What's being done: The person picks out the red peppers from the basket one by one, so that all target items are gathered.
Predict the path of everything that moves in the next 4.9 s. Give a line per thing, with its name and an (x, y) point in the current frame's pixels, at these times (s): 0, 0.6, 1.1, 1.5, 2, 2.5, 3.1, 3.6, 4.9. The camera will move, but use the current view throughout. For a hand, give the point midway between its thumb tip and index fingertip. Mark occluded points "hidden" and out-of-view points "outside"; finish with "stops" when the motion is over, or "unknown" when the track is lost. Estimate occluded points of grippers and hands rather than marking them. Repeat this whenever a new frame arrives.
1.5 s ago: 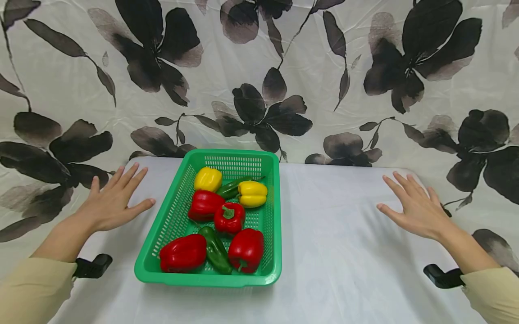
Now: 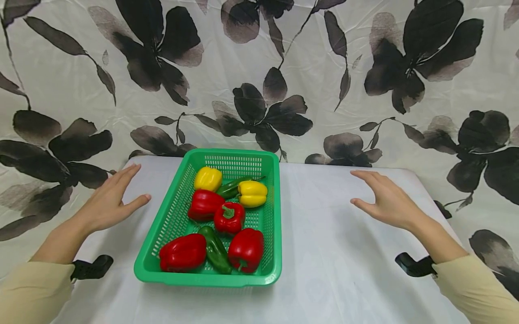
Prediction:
left hand: (140, 179) (142, 182) (145, 183) (148, 185) (153, 189) (156, 193) (159, 198) stops
right hand: (343, 186) (324, 184) (308, 182) (298, 181) (283, 181) (268, 183) (250, 188) (240, 190) (215, 199)

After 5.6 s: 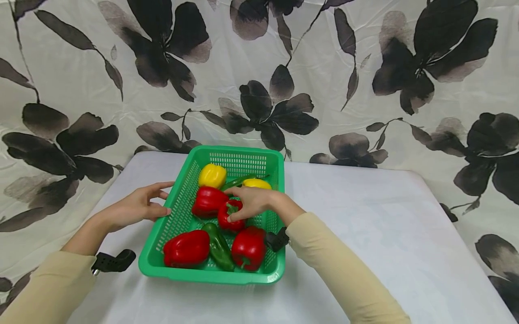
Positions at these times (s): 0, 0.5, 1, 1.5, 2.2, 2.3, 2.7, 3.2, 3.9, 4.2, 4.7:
small red bell pepper: (232, 217) (230, 216) (229, 215) (229, 212) (230, 201) (230, 198) (231, 187) (234, 176) (251, 164) (260, 161) (278, 157)
right hand: (220, 205) (220, 211) (220, 213) (222, 209) (222, 197) (221, 194) (225, 181) (229, 167) (245, 151) (255, 149) (273, 146)

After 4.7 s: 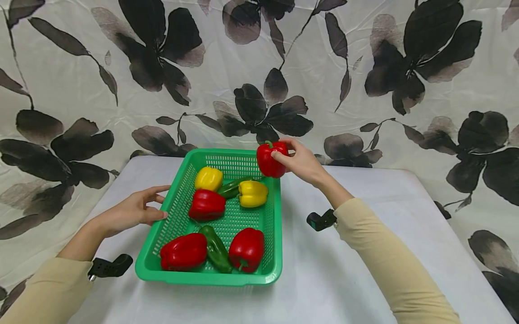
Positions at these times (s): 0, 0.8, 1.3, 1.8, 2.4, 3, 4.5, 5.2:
small red bell pepper: (272, 159) (294, 162) (298, 171) (298, 182) stops
right hand: (268, 148) (291, 150) (296, 160) (295, 169) (293, 174) (297, 174) (304, 172) (300, 170)

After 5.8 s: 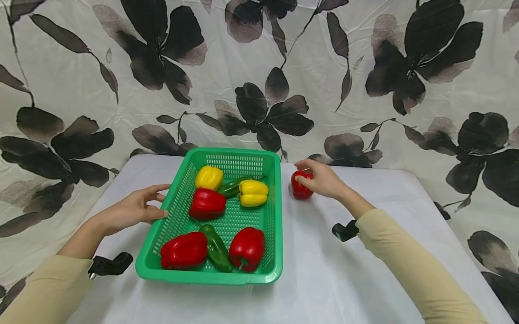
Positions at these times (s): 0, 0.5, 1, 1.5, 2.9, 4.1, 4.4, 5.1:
right hand: (288, 172) (273, 181) (259, 192) (240, 204) (226, 229) (230, 248) (233, 252) (231, 243)

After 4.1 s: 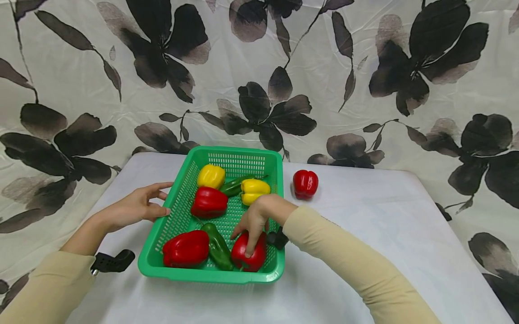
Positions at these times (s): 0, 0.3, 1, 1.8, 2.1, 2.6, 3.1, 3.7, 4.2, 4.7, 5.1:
large red bell pepper: (249, 250) (249, 251) (249, 243) (247, 224) (249, 219) (254, 204) (268, 191) (281, 185) (298, 181) (310, 177) (317, 177)
right hand: (232, 247) (235, 251) (233, 242) (233, 218) (234, 211) (242, 197) (258, 185) (272, 179) (286, 174) (300, 170) (307, 168)

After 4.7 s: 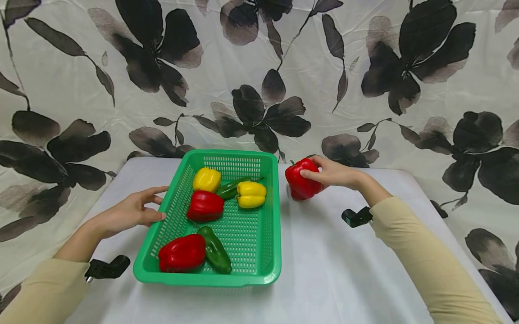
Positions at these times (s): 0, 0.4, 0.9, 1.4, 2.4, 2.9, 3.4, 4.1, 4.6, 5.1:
large red bell pepper: (305, 178) (312, 177) (321, 176) (326, 178) (329, 184) stops
right hand: (295, 172) (301, 169) (311, 170) (318, 171) (323, 176) (325, 177) (327, 177) stops

